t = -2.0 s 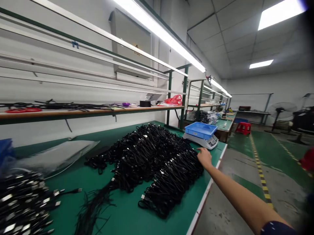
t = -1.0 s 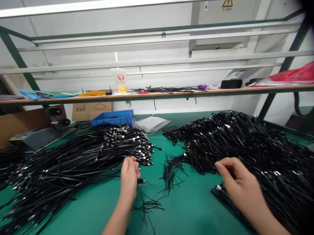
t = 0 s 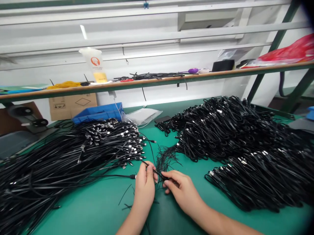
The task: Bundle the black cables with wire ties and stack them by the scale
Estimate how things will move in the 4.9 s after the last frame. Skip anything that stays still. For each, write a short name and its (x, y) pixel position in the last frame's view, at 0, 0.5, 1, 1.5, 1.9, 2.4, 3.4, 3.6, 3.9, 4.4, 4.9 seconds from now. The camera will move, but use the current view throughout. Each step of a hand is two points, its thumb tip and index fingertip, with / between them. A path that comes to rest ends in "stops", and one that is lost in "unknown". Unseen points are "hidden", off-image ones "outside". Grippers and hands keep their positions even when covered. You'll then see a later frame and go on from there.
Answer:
black USB cable: (158, 173) (159, 173) (153, 171) (151, 160) (162, 168) (160, 172) (163, 175) (163, 175) (162, 175) (166, 175) (154, 165)
left hand: (153, 163)/(154, 168) (161, 167)/(160, 171) (145, 160)/(146, 165) (135, 157)/(132, 162) (157, 164)/(154, 169) (158, 166)/(156, 169) (165, 170)/(163, 173) (167, 170)/(162, 174) (165, 173)/(164, 177) (165, 175)/(166, 164) (153, 166)/(156, 166)
right hand: (166, 181)/(159, 175) (165, 184)/(162, 183) (166, 179)/(161, 179) (181, 158)/(180, 154) (182, 155)/(179, 153) (170, 177)/(162, 179) (164, 179)/(165, 185) (167, 179)/(166, 187) (166, 178)/(169, 183) (174, 173)/(174, 180) (180, 161)/(176, 156)

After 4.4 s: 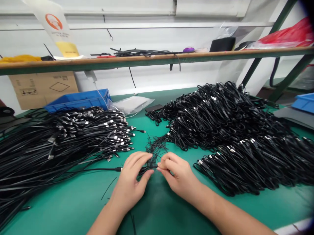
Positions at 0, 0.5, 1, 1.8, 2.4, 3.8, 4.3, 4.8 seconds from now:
black USB cable: (151, 168) (139, 159) (147, 160) (157, 162) (157, 166) (154, 179) (157, 186) (154, 176)
thin black wire tie: hidden hidden hidden (156, 166) (154, 170) (155, 180) (155, 177) (155, 177)
left hand: (150, 169)/(152, 157) (138, 160)/(141, 160) (144, 162)/(146, 162) (156, 165)/(154, 165) (156, 168)/(154, 172) (158, 178)/(160, 173) (153, 178)/(154, 183) (158, 172)/(156, 174)
right hand: (161, 166)/(160, 174) (169, 152)/(164, 147) (169, 162)/(164, 165) (159, 164)/(158, 166) (159, 173)/(153, 173) (162, 175)/(156, 181) (154, 179)/(162, 186) (160, 177)/(158, 182)

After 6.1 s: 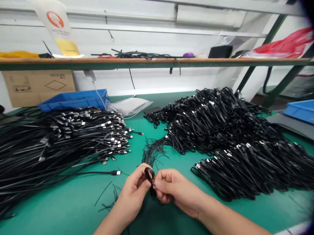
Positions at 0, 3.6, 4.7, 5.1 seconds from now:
black USB cable: (87, 173) (137, 160) (139, 167) (130, 164)
left hand: (154, 176)/(152, 183) (145, 159)/(143, 162) (146, 165)/(144, 168) (113, 154)/(110, 158)
right hand: (153, 181)/(158, 189) (154, 159)/(155, 155) (148, 179)/(146, 184) (150, 174)/(149, 179)

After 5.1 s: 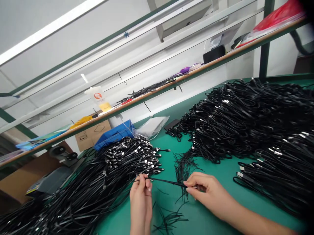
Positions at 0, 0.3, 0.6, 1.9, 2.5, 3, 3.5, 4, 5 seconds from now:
black USB cable: (167, 181) (168, 177) (177, 183) (179, 185) (183, 180) (186, 186) (173, 177) (177, 178) (185, 181)
left hand: (149, 174)/(149, 177) (158, 175)/(157, 179) (175, 178)/(172, 182) (185, 184)/(183, 187) (181, 183)/(177, 168) (184, 187)/(189, 187) (172, 179)/(174, 179) (178, 179)/(178, 179) (185, 183)/(186, 184)
right hand: (186, 188)/(186, 194) (195, 164)/(193, 160) (197, 160)/(193, 161) (184, 190)/(186, 187) (192, 181)/(195, 186) (191, 188)/(195, 192) (196, 183)/(198, 183) (203, 177)/(197, 179) (193, 190)/(188, 195)

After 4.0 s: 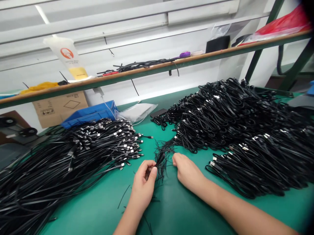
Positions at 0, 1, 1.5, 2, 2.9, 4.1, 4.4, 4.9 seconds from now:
black USB cable: (156, 165) (163, 168) (162, 178) (167, 184) (165, 181) (163, 180) (168, 190) (165, 182)
thin black wire tie: hidden (163, 174) (165, 175) (168, 175) (167, 182) (165, 182) (166, 183) (166, 187)
left hand: (157, 166)/(157, 167) (164, 171)/(164, 172) (169, 178)/(167, 185) (167, 172)/(168, 180) (170, 182)/(166, 182) (165, 180)/(161, 182) (161, 184)/(168, 189) (167, 180)/(165, 187)
right hand: (180, 165)/(174, 167) (170, 177)/(164, 182) (170, 175)/(161, 176) (172, 174)/(168, 178) (170, 180)/(171, 185) (169, 180)/(166, 182) (165, 184)/(171, 191) (169, 185)/(170, 193)

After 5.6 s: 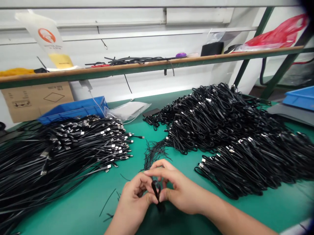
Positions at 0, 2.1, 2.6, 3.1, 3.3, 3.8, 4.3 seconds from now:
black USB cable: (158, 194) outside hidden hidden hidden hidden hidden
black USB cable: hidden hidden (148, 193) (84, 191) (123, 186) (145, 180) (147, 174)
right hand: (160, 196)/(146, 179) outside (153, 206)/(143, 204) (182, 154)/(181, 148) (171, 166)/(164, 162) (156, 185)/(151, 179) (157, 183)/(152, 179)

